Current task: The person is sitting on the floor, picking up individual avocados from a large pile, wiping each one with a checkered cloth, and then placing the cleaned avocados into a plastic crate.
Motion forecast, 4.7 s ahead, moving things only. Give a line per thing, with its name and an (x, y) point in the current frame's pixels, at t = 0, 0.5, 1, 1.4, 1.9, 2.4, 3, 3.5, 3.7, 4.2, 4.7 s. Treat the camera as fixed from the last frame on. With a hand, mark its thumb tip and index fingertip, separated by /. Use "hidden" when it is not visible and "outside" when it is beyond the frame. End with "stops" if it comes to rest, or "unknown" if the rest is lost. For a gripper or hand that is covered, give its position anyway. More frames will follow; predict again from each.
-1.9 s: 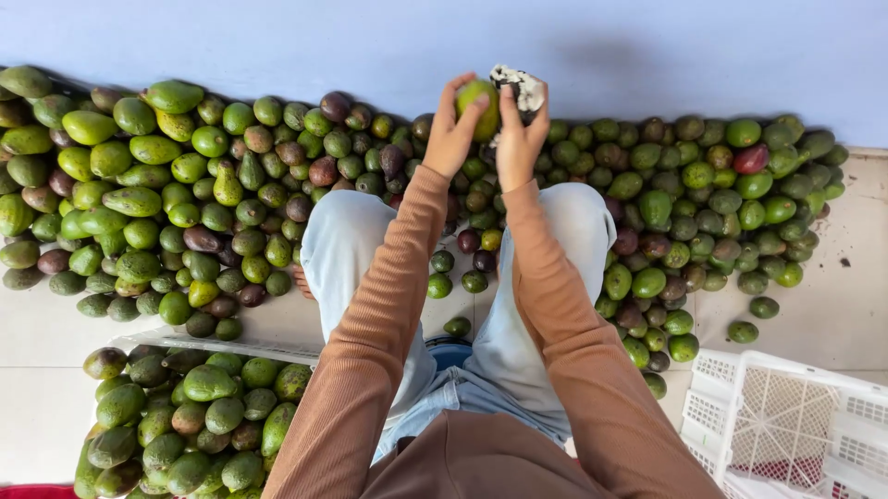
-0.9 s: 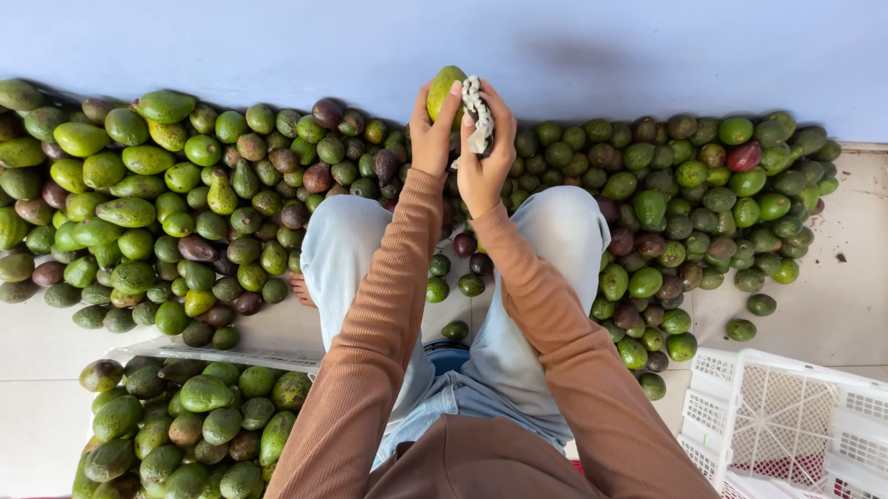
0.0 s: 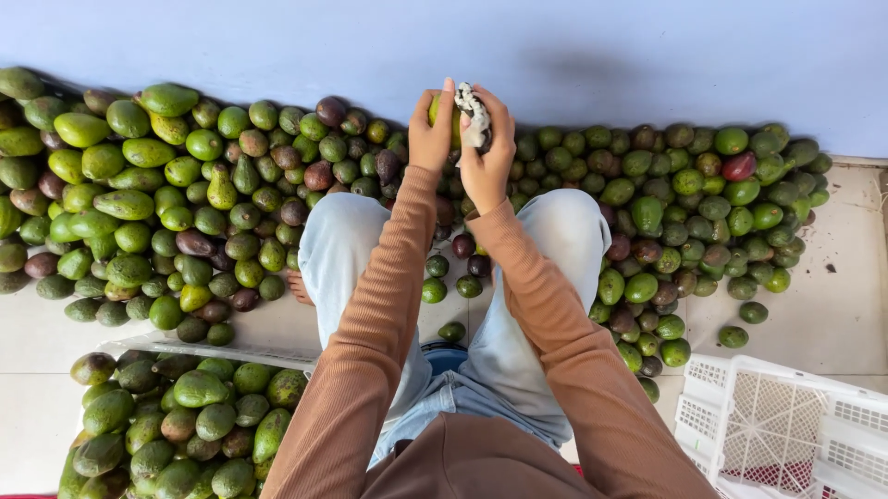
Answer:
black and white checkered cloth: (472, 116) (490, 107) (493, 95) (489, 103) (499, 96) (510, 87) (478, 107) (521, 109) (531, 116) (555, 132) (639, 145)
oval light green avocado: (444, 114) (458, 107) (456, 110) (455, 105) (463, 110) (474, 121) (442, 110) (256, 327) (220, 462) (235, 471) (235, 471)
left hand: (449, 84)/(455, 108) (475, 103)/(467, 88) (456, 91)/(463, 90) (460, 96)/(456, 88) (463, 108)/(455, 95) (469, 108)/(475, 100) (443, 100)/(422, 78) (266, 327)/(226, 314) (216, 446)/(201, 453) (205, 369)/(191, 365) (257, 178)/(218, 173)
right hand: (468, 116)/(473, 95) (483, 104)/(491, 83) (484, 94)/(491, 83) (481, 101)/(487, 89) (492, 92)/(500, 83) (503, 84)/(510, 76) (471, 106)/(477, 93) (539, 93)/(522, 90) (550, 97)/(536, 97) (572, 113)/(560, 104) (667, 144)/(643, 129)

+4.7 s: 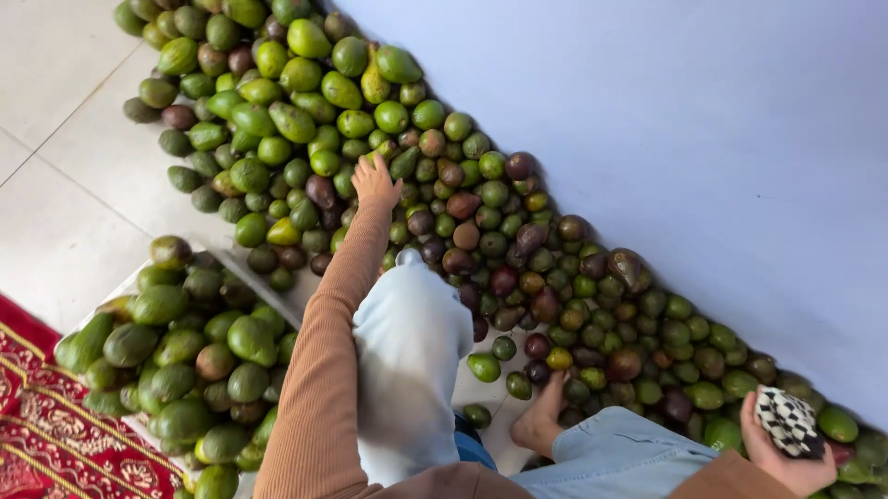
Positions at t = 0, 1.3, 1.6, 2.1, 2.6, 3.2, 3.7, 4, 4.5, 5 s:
black and white checkered cloth: (788, 421) (798, 352) (750, 344) (732, 365) (760, 368) (764, 371) (736, 367) (744, 352) (756, 360) (727, 338)
long pear-shaped green avocado: hidden (740, 328) (737, 332) (727, 319) (709, 345) (716, 337) (711, 319) (699, 334) (705, 341) (688, 319)
left hand: (402, 180)/(375, 155) (787, 357)/(715, 274) (759, 352)/(731, 323) (738, 327)/(721, 317) (730, 327)/(713, 331) (737, 337)/(733, 317) (722, 321)/(713, 315) (705, 319)/(697, 320) (715, 319)/(706, 330) (711, 311)/(708, 294)
right hand: (824, 449)/(799, 408) (794, 351)/(784, 312) (739, 338)/(751, 324) (722, 362)/(755, 355) (750, 365)/(774, 358) (754, 368)/(776, 359) (729, 366)/(758, 358) (735, 348)/(759, 341) (746, 354)/(776, 347) (714, 333)/(750, 327)

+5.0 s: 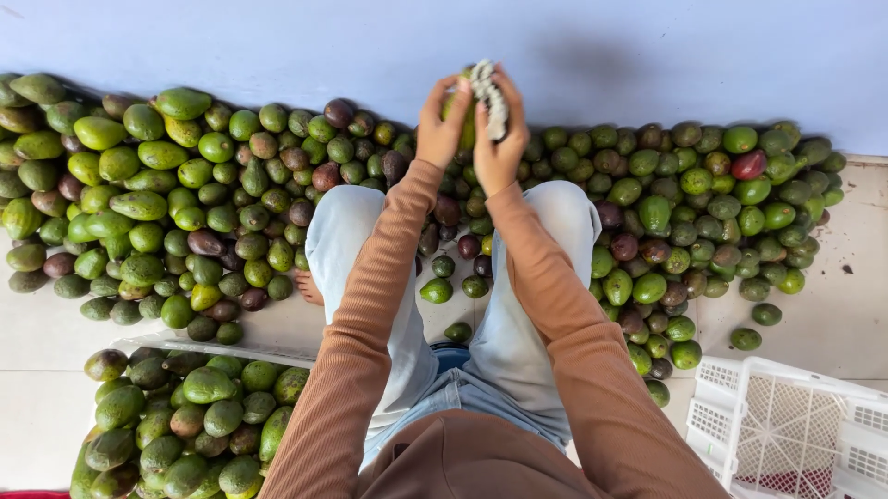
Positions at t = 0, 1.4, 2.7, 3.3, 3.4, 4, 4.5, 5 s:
black and white checkered cloth: (488, 98) (486, 113) (488, 109) (525, 90) (523, 87) (463, 133) (584, 142) (645, 161)
long pear-shaped green avocado: (463, 108) (462, 91) (466, 91) (487, 104) (482, 101) (452, 110) (199, 410) outside
left hand: (466, 87)/(471, 79) (461, 86)/(463, 82) (457, 81)/(465, 92) (488, 104)/(478, 96) (490, 100)/(489, 91) (452, 99)/(459, 99) (212, 370)/(184, 383) (126, 446)/(87, 469)
right hand: (480, 103)/(492, 76) (480, 116)/(489, 94) (483, 112)/(495, 94) (522, 89)/(534, 77) (513, 87)/(526, 74) (466, 139)/(471, 113) (599, 132)/(586, 128) (668, 156)/(650, 142)

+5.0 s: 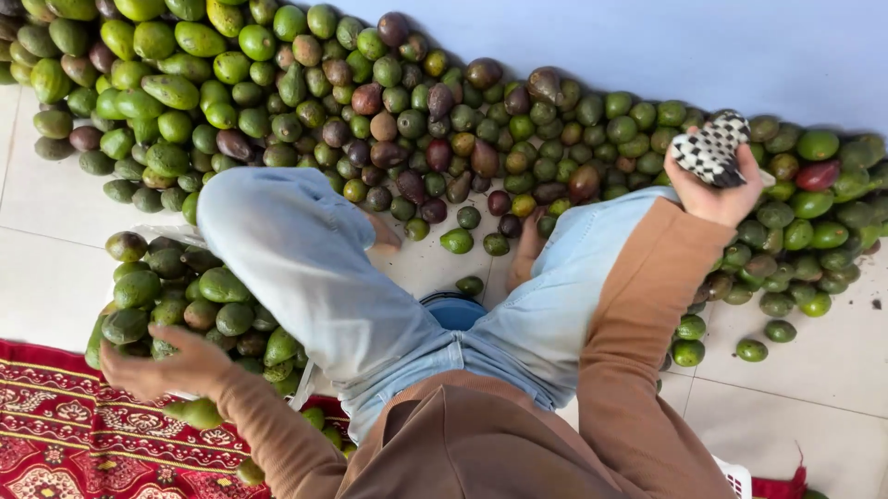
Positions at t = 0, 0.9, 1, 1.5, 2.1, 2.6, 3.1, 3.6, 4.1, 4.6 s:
black and white checkered cloth: (712, 148) (732, 147) (730, 143) (628, 107) (548, 109) (546, 103) (558, 98) (571, 87) (608, 34) (573, 14)
round dark green avocado: (387, 71) (385, 65) (388, 64) (553, 133) (511, 156) (512, 141) (521, 139) (525, 95) (557, 51) (532, 5)
left hand: (138, 329)/(100, 342) (400, 71)/(366, 63) (405, 70)/(379, 71) (557, 142)/(565, 108) (499, 124)/(521, 133) (529, 129)/(523, 121) (536, 140)/(555, 120) (539, 81)/(529, 79) (571, 34)/(566, 7) outside
right hand: (740, 147)/(723, 129) (755, 134)/(745, 130) (747, 137)/(743, 124) (660, 89)/(627, 89) (567, 111)/(594, 70) (577, 112)/(580, 113) (558, 100)/(560, 96) (548, 100)/(578, 86) (592, 36)/(611, 10) (562, 17)/outside

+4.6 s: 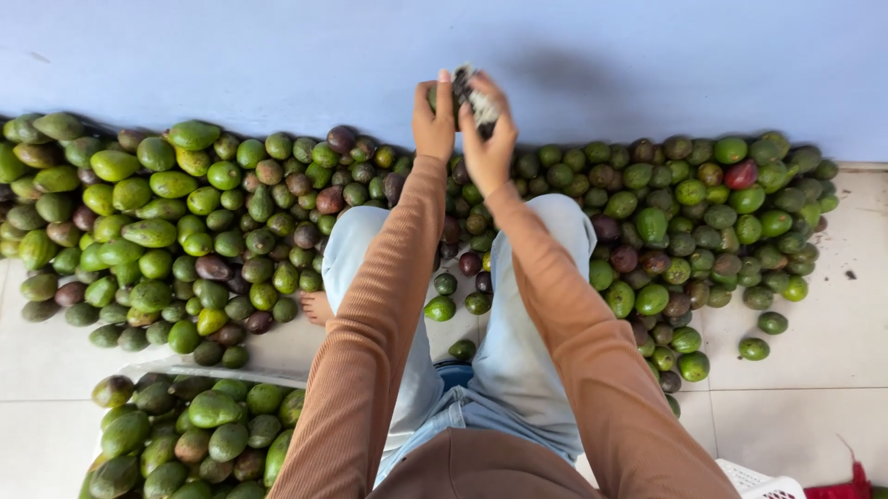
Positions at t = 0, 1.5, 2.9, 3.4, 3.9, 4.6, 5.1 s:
black and white checkered cloth: (475, 100) (487, 99) (491, 102) (501, 97) (502, 94) (483, 104) (487, 99)
round dark green avocado: (441, 100) (455, 110) (454, 108) (473, 121) (465, 112) (452, 116) (458, 120)
left hand: (443, 78)/(449, 91) (463, 88)/(443, 87) (477, 104)/(459, 94) (464, 106)/(471, 104) (465, 100)/(453, 83) (456, 101)/(449, 103) (468, 103)/(469, 113)
right hand: (467, 104)/(470, 82) (479, 104)/(491, 84) (482, 105)/(492, 87) (496, 98)/(507, 82) (494, 94)/(502, 81) (479, 106)/(486, 90) (487, 103)/(489, 87)

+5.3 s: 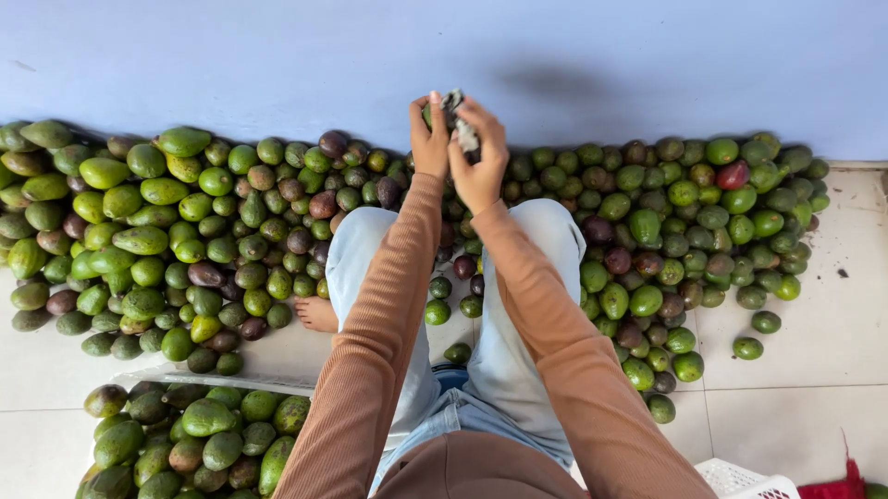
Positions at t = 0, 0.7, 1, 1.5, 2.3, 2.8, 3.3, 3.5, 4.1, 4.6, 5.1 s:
black and white checkered cloth: (461, 122) (496, 107) (483, 106) (505, 104) (476, 115) (495, 131) (496, 132) (511, 133) (572, 149) (583, 145) (531, 114)
round dark green avocado: (433, 116) (465, 124) (457, 125) (474, 130) (452, 128) (278, 370) (237, 435) (232, 440) stops
glossy green avocado: (279, 283) (279, 283) (279, 283) (279, 283) (279, 283) (279, 283) (279, 283) (279, 283) (279, 283) (276, 280) (287, 166)
left hand: (434, 99)/(439, 102) (469, 113)/(463, 99) (467, 112)/(464, 117) (474, 125)/(473, 113) (462, 125)/(455, 123) (289, 367)/(250, 363) (245, 425)/(220, 427) (269, 337)/(248, 338) (290, 266)/(266, 282) (284, 270)/(267, 291) (290, 154)/(287, 146)
right hand: (460, 133)/(458, 112) (494, 110)/(497, 94) (481, 111)/(485, 96) (504, 109)/(506, 94) (472, 119)/(478, 105) (509, 120)/(502, 124) (505, 121)/(501, 123) (521, 120)/(513, 113) (579, 143)/(580, 130) (592, 139)/(591, 128) (550, 109)/(538, 94)

